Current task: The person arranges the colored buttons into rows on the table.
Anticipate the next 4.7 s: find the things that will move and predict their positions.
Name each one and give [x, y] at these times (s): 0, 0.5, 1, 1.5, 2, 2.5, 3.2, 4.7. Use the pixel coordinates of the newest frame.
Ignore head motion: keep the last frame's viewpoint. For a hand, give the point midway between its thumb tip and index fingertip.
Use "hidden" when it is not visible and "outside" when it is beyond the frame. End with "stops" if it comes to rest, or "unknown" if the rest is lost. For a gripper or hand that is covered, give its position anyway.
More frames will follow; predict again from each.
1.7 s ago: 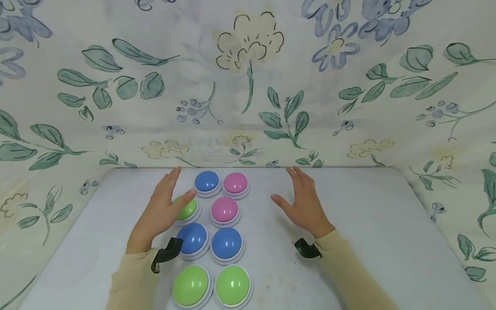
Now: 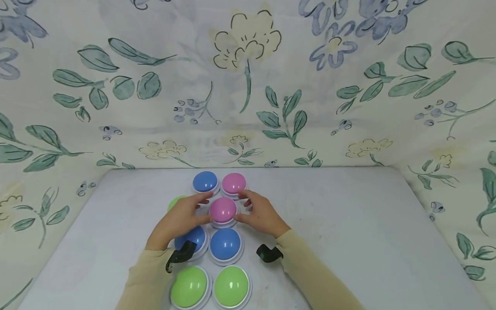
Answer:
pink dome button with white base: [223, 211] [224, 211] [224, 211] [224, 211] [224, 210] [226, 209] [238, 205] [281, 198]
left hand: [202, 204] [204, 208] [206, 208] [206, 209] [207, 208] [209, 206] [220, 201] [262, 195]
right hand: [223, 203] [222, 207] [221, 210] [221, 209] [219, 209] [221, 207] [233, 204] [274, 198]

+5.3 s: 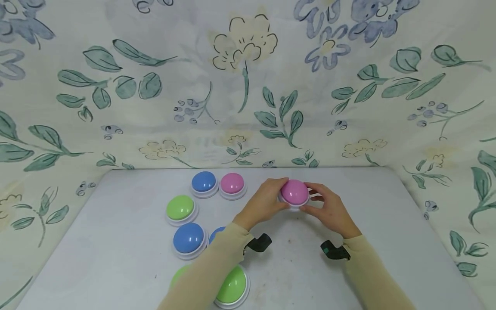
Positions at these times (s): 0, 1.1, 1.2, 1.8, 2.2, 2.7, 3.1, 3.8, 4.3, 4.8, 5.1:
pink dome button with white base: [295, 193] [315, 193] [316, 193] [321, 193] [322, 195] stops
left hand: [276, 192] [296, 190] [297, 190] [302, 192] [303, 192] [305, 194] [304, 194] [302, 193] [287, 184] [270, 177] [255, 173]
right hand: [288, 194] [307, 194] [308, 194] [313, 195] [314, 196] [315, 197] [315, 197] [315, 197] [316, 193] [299, 189] [284, 187]

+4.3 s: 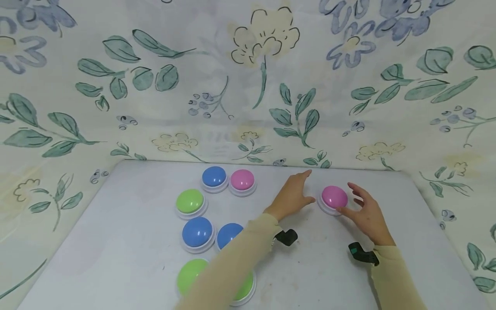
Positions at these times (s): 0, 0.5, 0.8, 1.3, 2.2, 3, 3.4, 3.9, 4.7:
left hand: [299, 184] [282, 176] [266, 171] [245, 169] [226, 175] [226, 179] [227, 181] stops
right hand: [328, 194] [311, 189] [295, 186] [277, 183] [249, 179] [236, 181] stops

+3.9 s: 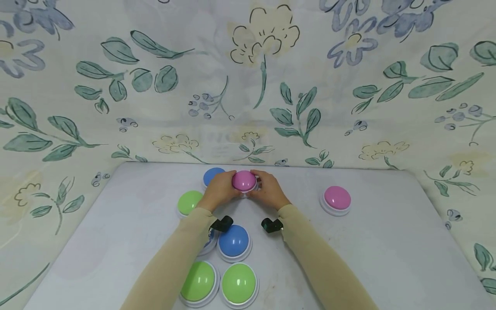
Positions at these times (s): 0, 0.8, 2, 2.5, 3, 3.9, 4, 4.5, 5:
pink dome button with white base: [244, 182] [248, 181] [267, 187] [278, 189] [288, 192] [300, 194] [301, 194] [307, 195] [307, 197]
left hand: [229, 182] [232, 182] [251, 187] [261, 191] [270, 193] [282, 197] [283, 197] [288, 198] [288, 199]
right hand: [236, 182] [240, 182] [258, 186] [269, 190] [277, 192] [291, 195] [291, 195] [297, 196] [298, 197]

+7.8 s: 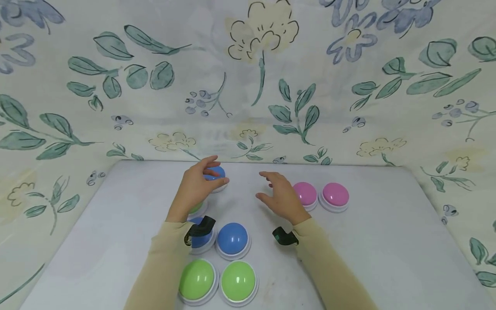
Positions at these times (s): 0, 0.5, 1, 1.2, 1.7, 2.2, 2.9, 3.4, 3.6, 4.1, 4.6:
blue dome button with white base: [215, 177] [215, 177] [215, 177] [215, 177] [214, 177] [214, 176] [214, 176] [221, 173] [226, 174] [241, 179] [253, 183]
left hand: [211, 167] [200, 166] [191, 166] [192, 167] [197, 172] [199, 176] [200, 175] [206, 172] [210, 173] [225, 178] [237, 182]
right hand: [246, 183] [231, 179] [221, 175] [219, 173] [212, 171] [210, 174] [210, 174] [216, 172] [220, 173] [234, 179] [246, 183]

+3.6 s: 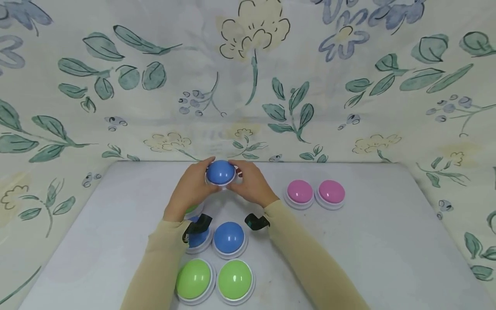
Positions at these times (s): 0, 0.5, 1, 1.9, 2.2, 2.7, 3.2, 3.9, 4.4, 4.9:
blue dome button with white base: [221, 173] [235, 179] [247, 183] [264, 187] [267, 188] [270, 191] stops
left hand: [206, 172] [220, 177] [232, 182] [248, 189] [250, 190] [253, 194] [254, 195] [239, 183] [212, 179] [187, 185]
right hand: [216, 173] [230, 178] [241, 182] [256, 187] [259, 188] [260, 190] [261, 191] [256, 188] [235, 188] [213, 188]

